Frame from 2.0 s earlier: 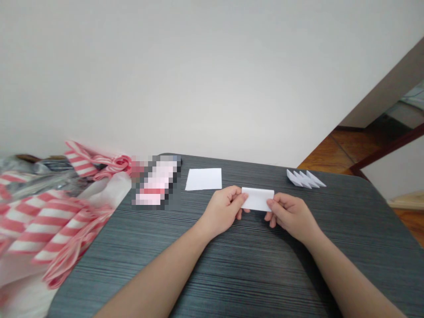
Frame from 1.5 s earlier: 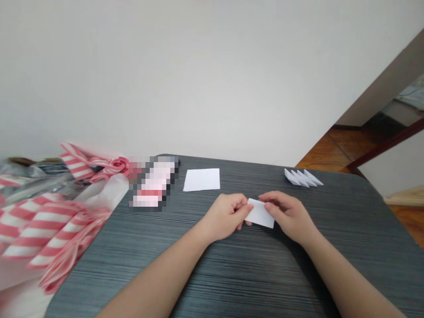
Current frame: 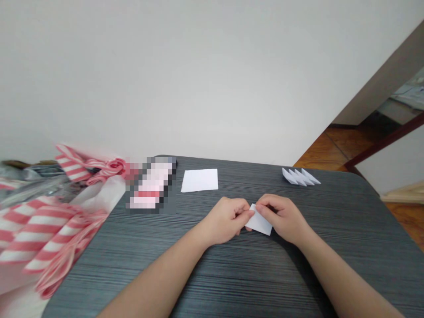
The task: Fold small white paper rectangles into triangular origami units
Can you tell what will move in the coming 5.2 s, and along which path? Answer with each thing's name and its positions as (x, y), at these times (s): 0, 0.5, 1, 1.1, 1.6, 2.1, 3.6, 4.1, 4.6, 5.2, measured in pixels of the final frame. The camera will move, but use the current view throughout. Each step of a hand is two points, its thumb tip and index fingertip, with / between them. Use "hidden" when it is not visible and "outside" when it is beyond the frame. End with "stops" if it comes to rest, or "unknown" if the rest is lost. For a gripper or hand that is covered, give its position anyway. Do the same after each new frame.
small folded white paper: (260, 220) (259, 218) (258, 217) (257, 216) (256, 212) (254, 210) (256, 201) (253, 211) (253, 205) (254, 207)
left hand: (254, 213)/(249, 225) (254, 212)/(247, 223) (252, 211)/(246, 221) (252, 210)/(246, 221) (249, 207)/(244, 219) (248, 204)/(242, 216) (250, 206)/(244, 217) (249, 204)/(246, 212) (246, 201)/(247, 199) (249, 204)/(248, 202)
right hand: (257, 207)/(257, 216) (259, 207)/(258, 216) (260, 206)/(261, 215) (261, 205)/(261, 214) (263, 203)/(263, 213) (265, 201)/(268, 213) (266, 199)/(262, 202) (263, 204)/(257, 194) (261, 205)/(254, 200) (265, 205)/(255, 206)

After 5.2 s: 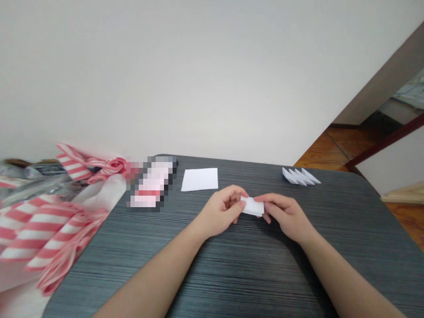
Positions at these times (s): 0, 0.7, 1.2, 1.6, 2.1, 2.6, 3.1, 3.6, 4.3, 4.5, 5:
small folded white paper: (252, 206) (255, 203) (255, 204) (257, 207) (259, 215) (260, 218) (260, 218) (258, 215) (256, 211) (255, 210) (253, 207)
left hand: (247, 203)/(247, 200) (248, 202)/(246, 208) (247, 203)/(246, 216) (249, 207)/(248, 220) (252, 214)/(249, 226) (253, 215)/(249, 227) (253, 214)/(249, 226) (252, 212)/(248, 222) (249, 210)/(246, 219) (248, 209)/(246, 220) (246, 206)/(244, 218)
right hand: (264, 204)/(254, 205) (260, 203)/(255, 197) (258, 206)/(254, 197) (256, 208)/(252, 207) (254, 208)/(251, 211) (255, 207)/(254, 214) (254, 206)/(255, 213) (255, 206)/(254, 214) (257, 205)/(258, 216) (259, 205)/(259, 214) (261, 203)/(263, 214)

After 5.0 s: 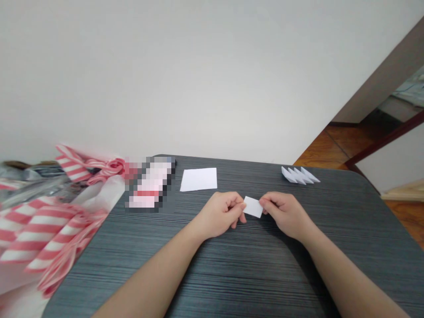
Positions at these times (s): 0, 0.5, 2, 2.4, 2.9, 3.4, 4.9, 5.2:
left hand: (246, 206)/(244, 217) (248, 208)/(242, 217) (245, 203)/(242, 220) (248, 205)/(246, 221) (247, 205)/(250, 215) (247, 205)/(248, 218) (249, 206)/(249, 219) (253, 212)/(253, 220)
right hand: (261, 202)/(263, 213) (261, 203)/(264, 214) (259, 205)/(262, 213) (259, 205)/(261, 213) (261, 201)/(255, 199) (257, 207)/(254, 199) (256, 209)/(256, 212) (258, 204)/(258, 209)

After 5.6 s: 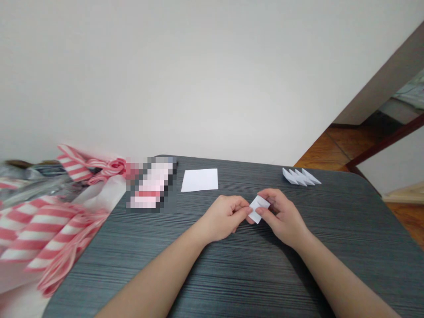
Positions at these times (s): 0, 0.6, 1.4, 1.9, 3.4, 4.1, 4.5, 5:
right hand: (257, 209)/(257, 197) (259, 207)/(264, 194) (259, 209)/(258, 213) (259, 209)/(258, 212) (259, 206)/(261, 209) (258, 205)/(263, 206) (258, 206)/(264, 200) (256, 209)/(259, 201)

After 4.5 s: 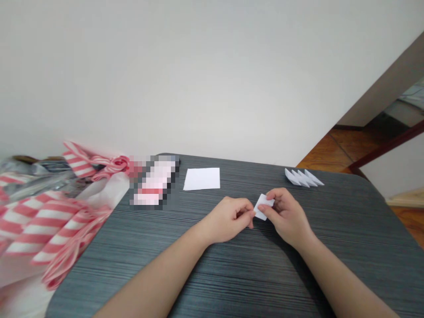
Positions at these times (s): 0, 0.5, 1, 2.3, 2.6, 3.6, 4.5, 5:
right hand: (260, 207)/(267, 201) (258, 209)/(261, 202) (258, 209)/(262, 216) (257, 209)/(258, 216) (258, 208)/(262, 219) (262, 203)/(265, 214) (259, 210)/(263, 220) (259, 208)/(264, 218)

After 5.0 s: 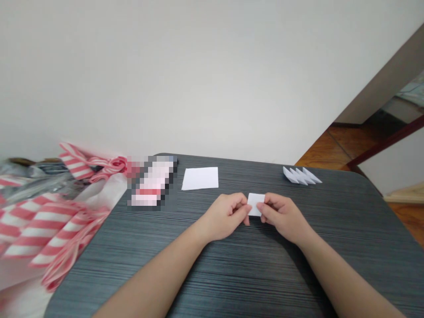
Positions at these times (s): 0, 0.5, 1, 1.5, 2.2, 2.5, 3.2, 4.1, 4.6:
small folded white paper: (256, 204) (253, 205) (254, 207) (253, 200) (250, 200) stops
left hand: (252, 208)/(247, 219) (251, 205)/(248, 212) (252, 211)/(246, 220) (251, 203)/(251, 210) (252, 207)/(253, 202) (251, 206)/(255, 204) (253, 209)/(252, 202) (250, 205)/(244, 195) (250, 206)/(244, 195)
right hand: (257, 206)/(262, 216) (255, 210)/(254, 210) (256, 208)/(252, 207) (258, 204)/(257, 207) (259, 207)/(255, 204) (259, 207)/(259, 208) (258, 204)/(261, 211) (257, 206)/(256, 211) (258, 205)/(257, 214)

